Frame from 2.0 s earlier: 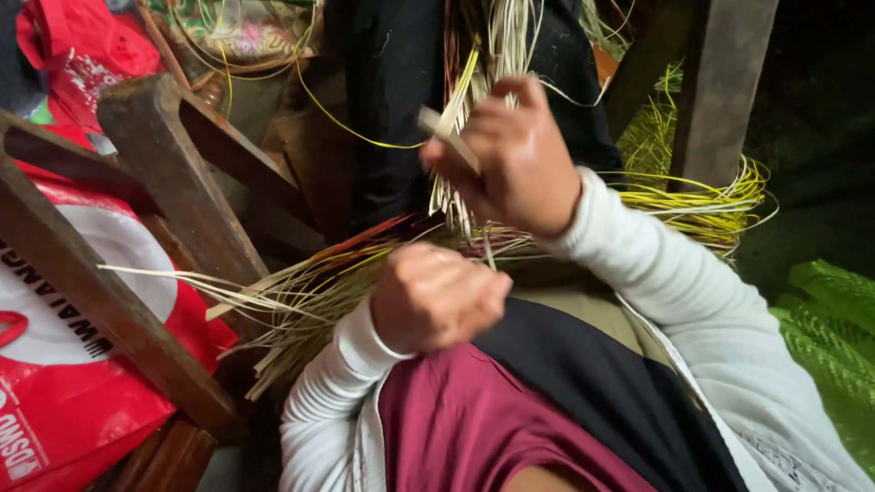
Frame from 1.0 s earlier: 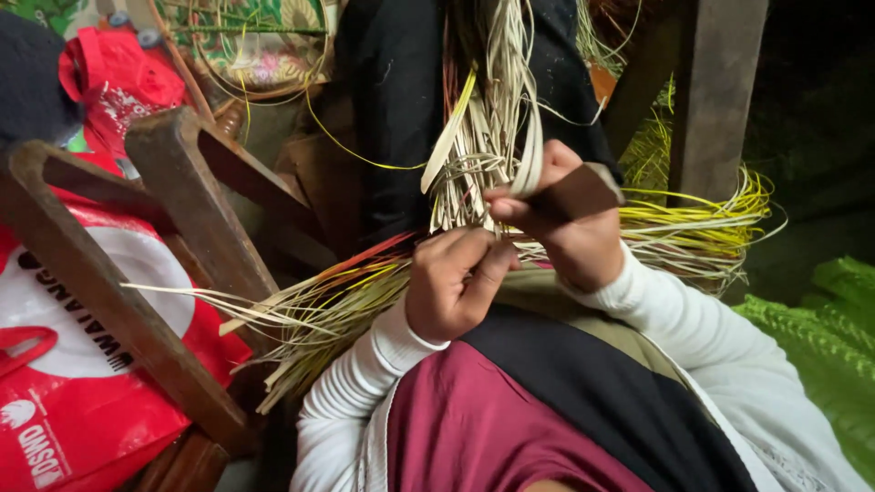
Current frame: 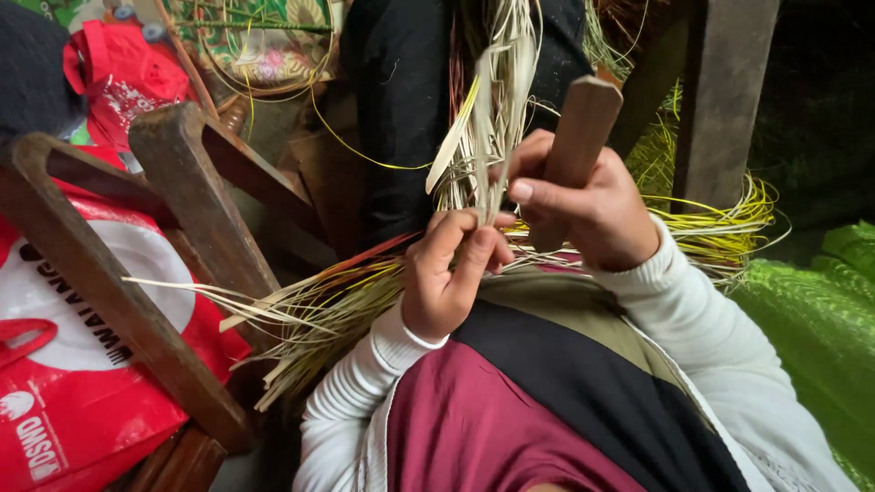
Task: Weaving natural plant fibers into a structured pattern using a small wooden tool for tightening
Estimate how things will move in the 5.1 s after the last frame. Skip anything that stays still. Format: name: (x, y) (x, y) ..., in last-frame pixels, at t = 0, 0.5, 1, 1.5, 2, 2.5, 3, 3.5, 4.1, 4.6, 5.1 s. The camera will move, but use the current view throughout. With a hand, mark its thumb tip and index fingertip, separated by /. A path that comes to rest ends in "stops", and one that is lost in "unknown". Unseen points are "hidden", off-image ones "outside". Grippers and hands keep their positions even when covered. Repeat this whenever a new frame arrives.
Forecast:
flat wooden tool: (571, 157) (560, 180) (573, 169) (582, 170) (581, 168) (546, 188) (592, 162) (547, 194) (552, 190) (560, 190) (563, 189)
small bunch of pale fiber strips: (492, 171) (499, 179) (522, 169) (524, 172) (519, 180) (510, 171) (515, 177) (512, 180) (506, 176) (514, 181) (514, 180)
left hand: (485, 232)/(502, 246) (489, 227)/(486, 233) (496, 234)/(496, 244) (495, 238)/(496, 257) (463, 207)/(507, 253) (483, 219)/(481, 223) (490, 234)/(484, 245) (490, 229)/(479, 242) (482, 228)/(489, 236) (493, 230)/(481, 240) (494, 230)/(485, 242)
right hand: (512, 189)/(508, 176) (508, 207)/(510, 199) (521, 192)/(534, 178) (528, 185)/(530, 185) (532, 186)/(540, 171) (494, 212)/(497, 187) (528, 170)/(536, 179) (491, 215)/(501, 206) (498, 207)/(507, 206) (504, 209)/(512, 200) (495, 212)/(521, 204)

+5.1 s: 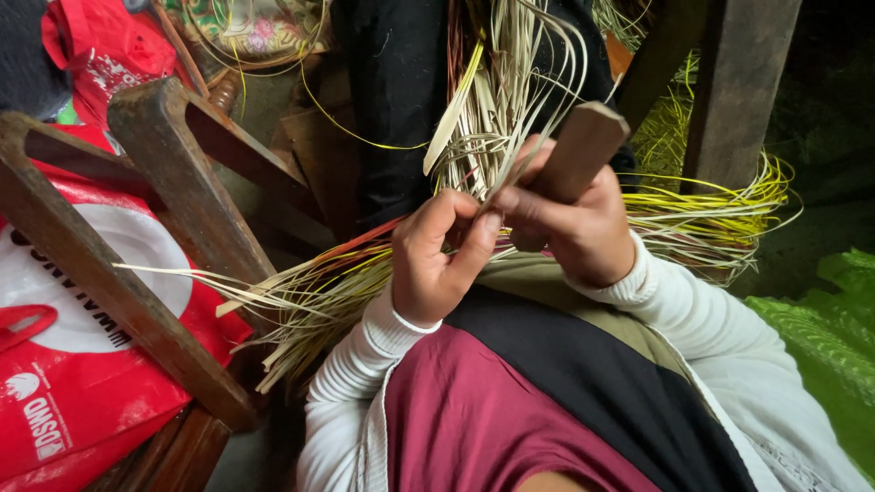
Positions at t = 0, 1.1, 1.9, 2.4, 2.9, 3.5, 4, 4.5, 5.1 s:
flat wooden tool: (566, 171) (431, 248) (426, 58) (430, 117) (505, 24) (467, 79) (449, 246) (584, 61) (659, 79)
small bunch of pale fiber strips: (514, 161) (421, 296) (265, 246) (412, 151) (474, 175) (459, 190) (408, 259) (448, 153) (499, 138)
left hand: (492, 215)/(482, 227) (427, 270)/(467, 279) (396, 141)/(369, 87) (424, 178)/(420, 198) (461, 240)/(460, 245) (458, 252)/(447, 272) (419, 262)/(419, 290) (417, 230)/(446, 247) (431, 231)/(453, 242)
right hand: (494, 195)/(521, 186) (403, 235)/(438, 218) (385, 53)/(432, 68) (383, 107)/(441, 116) (480, 15)/(459, 40) (426, 62)/(468, 79) (407, 248)/(442, 226) (599, 8)/(524, 18) (582, 20)/(598, 59)

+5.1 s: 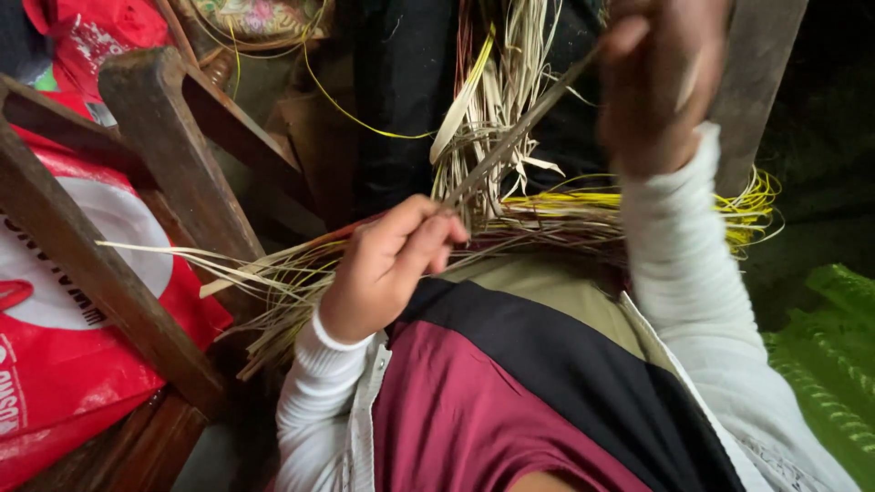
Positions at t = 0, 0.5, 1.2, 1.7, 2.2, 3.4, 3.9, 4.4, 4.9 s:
flat wooden tool: (670, 89) (521, 271) (615, 92) (487, 235) (561, 233) hidden hidden hidden (554, 226)
small bunch of pale fiber strips: (513, 137) (467, 121) (493, 206) (424, 267) (481, 174) (495, 142) (494, 149) (498, 156) (485, 153)
left hand: (442, 224)/(462, 237) (428, 221)/(438, 260) (449, 313)/(450, 337) (390, 267)/(354, 207) (465, 205)/(469, 200) (462, 184)/(466, 187) (466, 193)/(465, 193) (474, 199)/(475, 198) (456, 199)/(453, 200)
right hand: (599, 27)/(613, 66) (523, 344)/(486, 274) (562, 51)/(580, 93) (453, 246)/(491, 211) (541, 257)/(491, 194) unknown

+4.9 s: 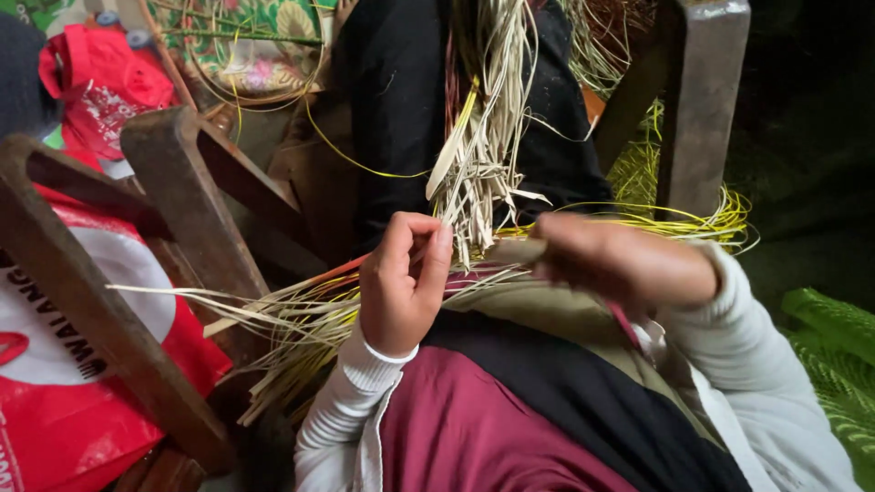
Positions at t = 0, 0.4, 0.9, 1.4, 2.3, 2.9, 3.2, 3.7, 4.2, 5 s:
flat wooden tool: (536, 254) (507, 245) (499, 252) (496, 228) (512, 244) (507, 244) (561, 174) (569, 186) (536, 258) (518, 285)
small bunch of pale fiber strips: (468, 191) (486, 207) (484, 206) (512, 198) (509, 208) (508, 212) (519, 208) (522, 198) (519, 213) (503, 228)
left hand: (444, 233)/(441, 235) (470, 249)/(470, 255) (455, 264)/(459, 275) (453, 269)/(456, 277) (469, 276)/(470, 284) (472, 274)/(473, 283) (459, 267)/(463, 275) (449, 258)/(455, 263) (470, 255)/(469, 252) (472, 264)/(472, 261)
right hand: (551, 276)/(539, 266) (489, 247)/(489, 257) (475, 233)/(500, 270) (499, 231)/(493, 239) (504, 239)/(511, 263) (502, 241)/(507, 264) (561, 172)/(539, 189) (563, 188)/(545, 196) (552, 260)/(488, 250) (546, 288)/(483, 251)

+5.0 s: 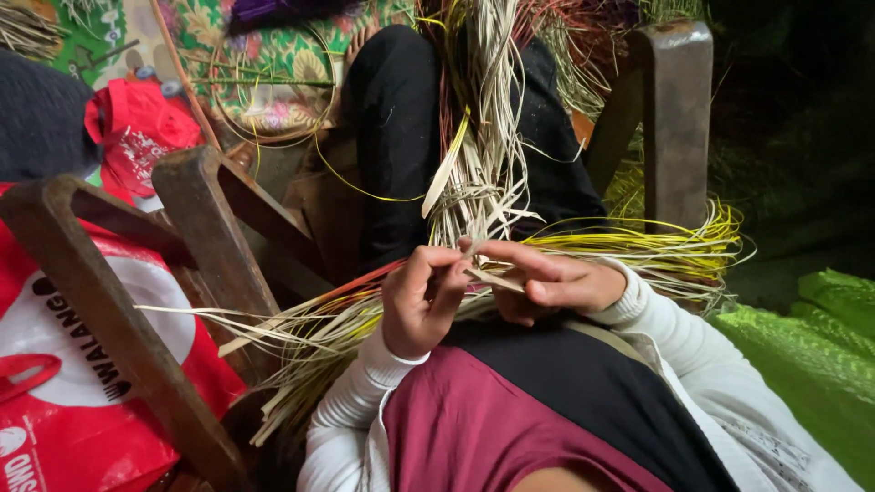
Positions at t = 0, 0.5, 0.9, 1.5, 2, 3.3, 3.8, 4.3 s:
flat wooden tool: (506, 283) (498, 243) (509, 185) (531, 258) (501, 288) (518, 243) (539, 201) (569, 172)
small bunch of pale fiber strips: (489, 230) (493, 219) (478, 224) (507, 215) (503, 228) (504, 221) (500, 230) (514, 221)
left hand: (462, 265)/(463, 262) (455, 260)/(459, 265) (461, 275)/(464, 285) (473, 265)/(469, 265) (484, 270)/(473, 278) (491, 266)/(487, 273) (486, 268)/(482, 269) (488, 277)/(485, 279)
right hand: (532, 285)/(471, 251) (509, 249)/(477, 220) (523, 199)/(497, 161) (501, 263)/(502, 241) (488, 291)/(473, 253) (511, 243)/(504, 230) (519, 201)/(517, 191) (543, 163)/(542, 161)

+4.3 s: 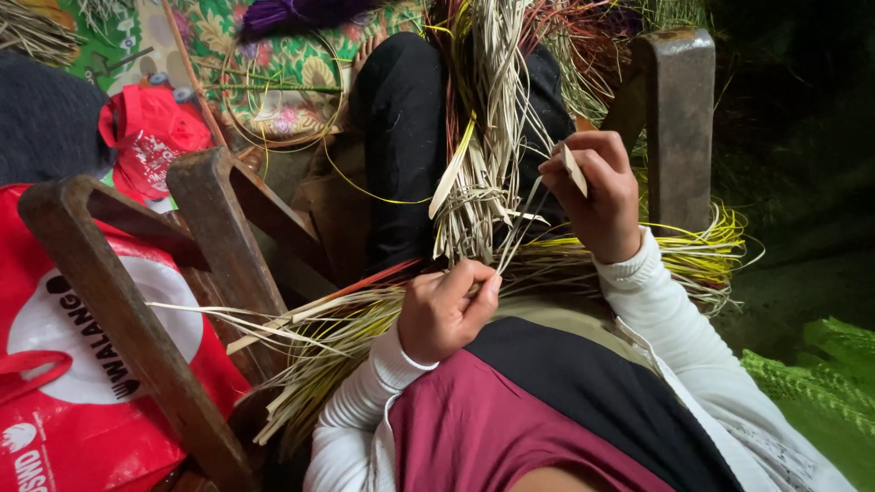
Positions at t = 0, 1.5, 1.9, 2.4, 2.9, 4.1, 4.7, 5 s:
flat wooden tool: (576, 178) (547, 273) (548, 273) (534, 257) (535, 289) (512, 280) (449, 252) (446, 227)
small bunch of pale fiber strips: (521, 225) (510, 238) (513, 238) (510, 239) (513, 237) (474, 233) (442, 271) (437, 252)
left hand: (495, 279)/(493, 282) (489, 268)/(490, 262) (488, 274)/(491, 268) (498, 271)/(496, 265) (487, 264)/(490, 259) (465, 257)/(458, 268) (449, 262)/(439, 271) (449, 263)/(439, 295)
right hand: (549, 168)/(549, 166) (523, 252)/(515, 241) (526, 272)/(522, 239) (524, 264)/(519, 233) (537, 309)/(513, 270) (510, 277)/(470, 257) (438, 259)/(457, 242) (426, 218)/(452, 222)

